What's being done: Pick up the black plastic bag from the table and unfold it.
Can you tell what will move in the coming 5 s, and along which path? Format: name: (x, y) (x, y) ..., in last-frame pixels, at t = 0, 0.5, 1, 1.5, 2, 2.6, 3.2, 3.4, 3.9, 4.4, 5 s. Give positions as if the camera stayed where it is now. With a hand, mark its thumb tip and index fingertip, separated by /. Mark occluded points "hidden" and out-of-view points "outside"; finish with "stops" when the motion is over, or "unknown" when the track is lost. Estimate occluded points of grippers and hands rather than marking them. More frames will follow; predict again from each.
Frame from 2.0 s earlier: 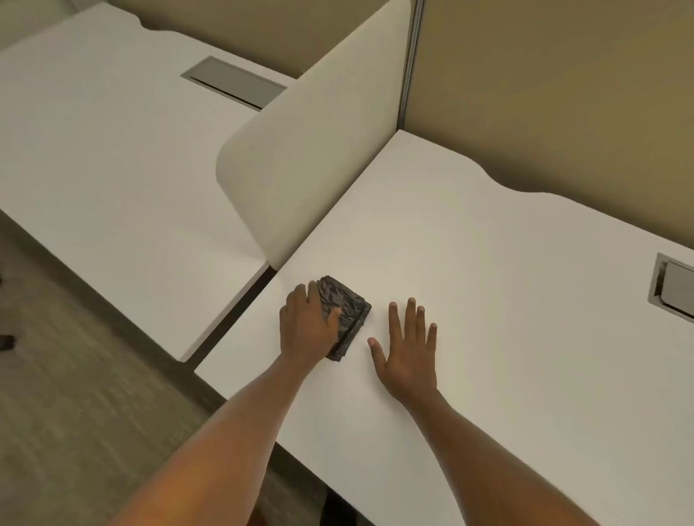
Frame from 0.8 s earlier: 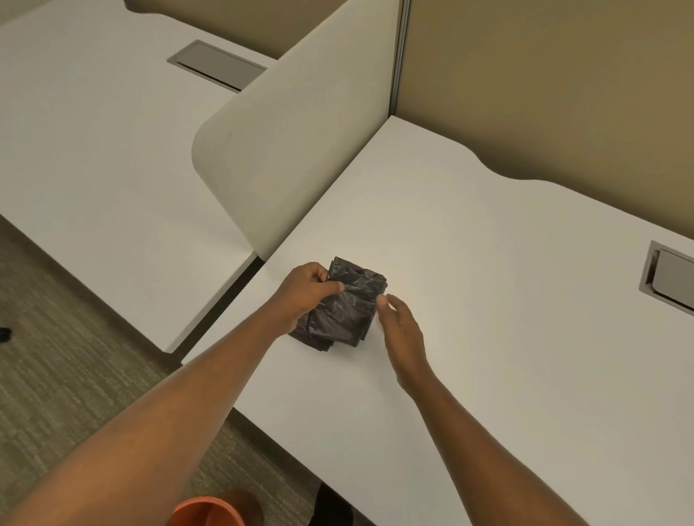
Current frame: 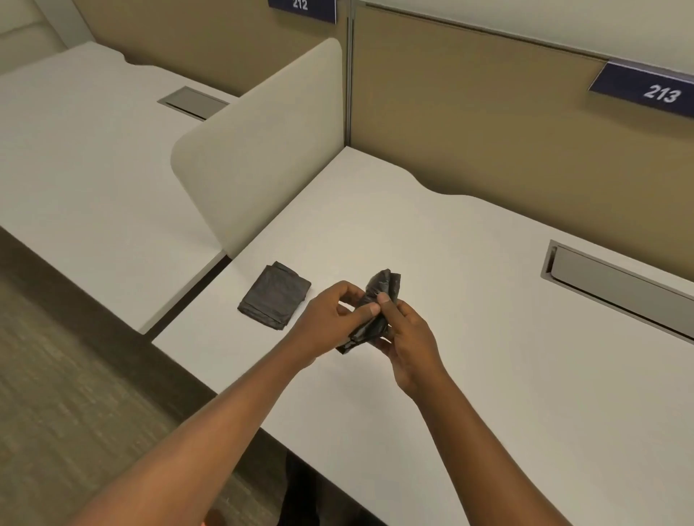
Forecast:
black plastic bag: (372, 310) (355, 349) (271, 417) outside outside outside hidden hidden outside outside outside
left hand: (377, 302)/(368, 299) (350, 340)/(350, 331) (216, 403)/(204, 377) outside outside unknown
right hand: (380, 293)/(368, 297) (367, 340)/(358, 333) (304, 424)/(298, 408) outside/(191, 523) outside outside unknown

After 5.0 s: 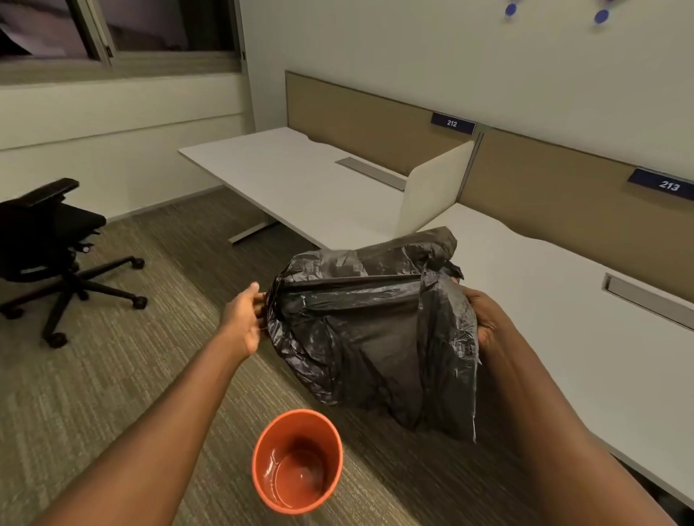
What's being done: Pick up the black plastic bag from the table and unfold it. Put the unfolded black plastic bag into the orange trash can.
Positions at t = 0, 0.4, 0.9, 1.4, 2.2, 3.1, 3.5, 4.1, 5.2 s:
black plastic bag: (377, 331) (385, 331) (362, 301) (361, 331) (320, 330) (334, 343) (319, 225) (296, 372) (305, 421)
left hand: (262, 284)/(277, 298) (283, 317)/(284, 306) (240, 289)/(242, 293) (357, 289)/(364, 310) (293, 281)/(304, 284) (299, 341)/(301, 346) (238, 235)/(242, 233) (226, 344)/(237, 355) (271, 398)/(270, 408)
right hand: (442, 285)/(429, 284) (457, 272)/(452, 273) (476, 265)/(459, 260) (378, 263)/(372, 264) (378, 336)/(380, 337) (368, 350)/(371, 353) (374, 238)/(370, 225) (351, 346)/(343, 351) (327, 388)/(329, 399)

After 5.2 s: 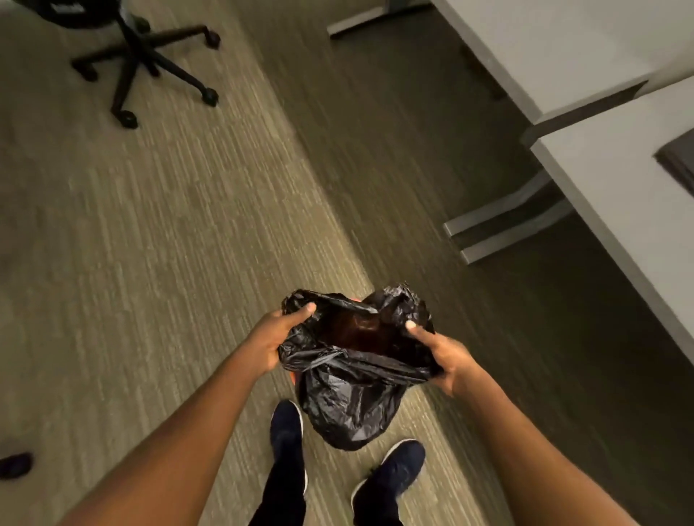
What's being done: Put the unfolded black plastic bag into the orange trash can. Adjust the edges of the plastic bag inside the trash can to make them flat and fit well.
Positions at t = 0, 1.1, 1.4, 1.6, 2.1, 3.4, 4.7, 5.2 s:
black plastic bag: (356, 358) (344, 327) (339, 339) (340, 345) (341, 345) (339, 356) (344, 355) (344, 347)
left hand: (315, 311)/(313, 317) (298, 304)/(295, 313) (297, 344)/(295, 350) (294, 351)/(295, 356) (298, 378)/(295, 377) (321, 423)/(318, 425) (307, 374)/(305, 381) (293, 358)/(303, 360)
right hand: (403, 327)/(400, 335) (389, 305)/(391, 315) (389, 349)/(386, 348) (391, 355)/(387, 357) (390, 394)/(389, 390) (378, 409)/(375, 407) (314, 424)/(322, 392) (303, 387)/(304, 377)

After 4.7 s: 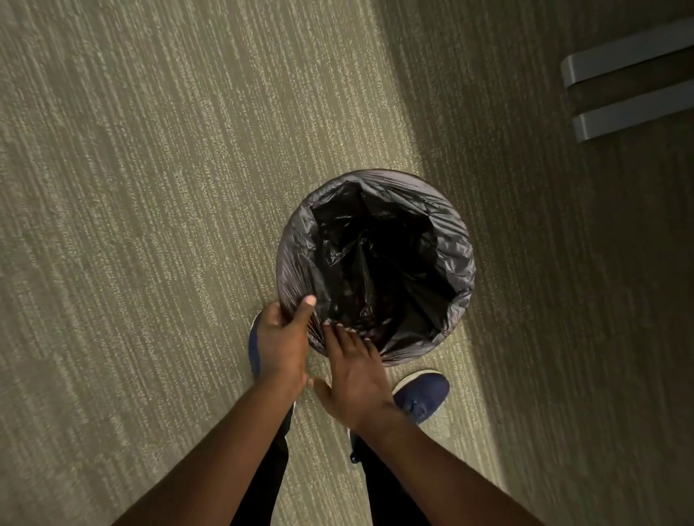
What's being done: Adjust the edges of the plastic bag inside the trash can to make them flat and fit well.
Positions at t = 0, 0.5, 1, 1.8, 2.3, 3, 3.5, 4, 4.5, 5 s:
black plastic bag: (375, 266) (380, 254) (375, 257) (370, 257) (369, 256) (435, 235) (629, 215) (644, 180) (670, 141) outside
orange trash can: (375, 268) (375, 268) (375, 268) (375, 268) (368, 257) (450, 241) outside outside outside outside
left hand: (308, 293)/(303, 301) (285, 263)/(302, 268) (292, 246)/(286, 241) (288, 243)/(287, 244) (302, 288)/(300, 297) (334, 336)/(338, 313) (658, 382)/(607, 356) (623, 289)/(593, 285) (613, 207)/(604, 198) (646, 177)/(649, 170)
right hand: (314, 371)/(331, 319) (300, 313)/(303, 293) (388, 245)/(380, 251) (350, 226)/(362, 216) (426, 219)/(446, 205) (509, 286)/(512, 285) (621, 326)/(599, 335) (616, 294)/(599, 292) (610, 226)/(600, 230) (656, 248)/(617, 248)

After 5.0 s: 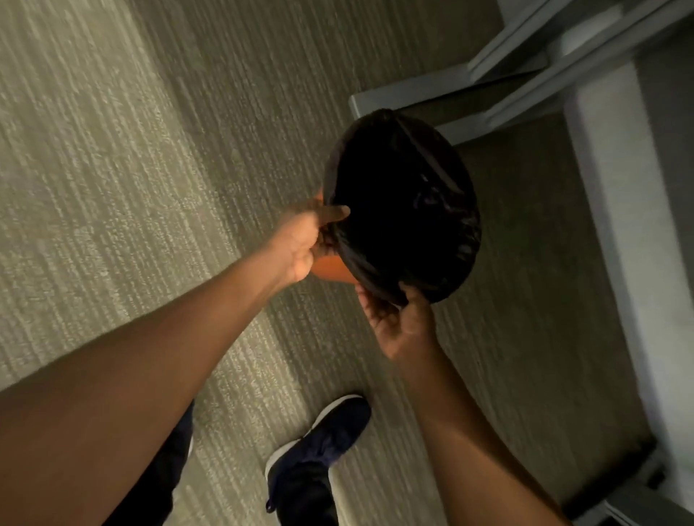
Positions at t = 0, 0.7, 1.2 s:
black plastic bag: (402, 206) (497, 208) (511, 192)
orange trash can: (388, 215) (482, 209) (497, 192)
left hand: (349, 215)/(348, 208) (447, 233)/(435, 232) (460, 211)/(454, 210)
right hand: (391, 280)/(372, 279) (461, 254)/(439, 248) (478, 234)/(453, 232)

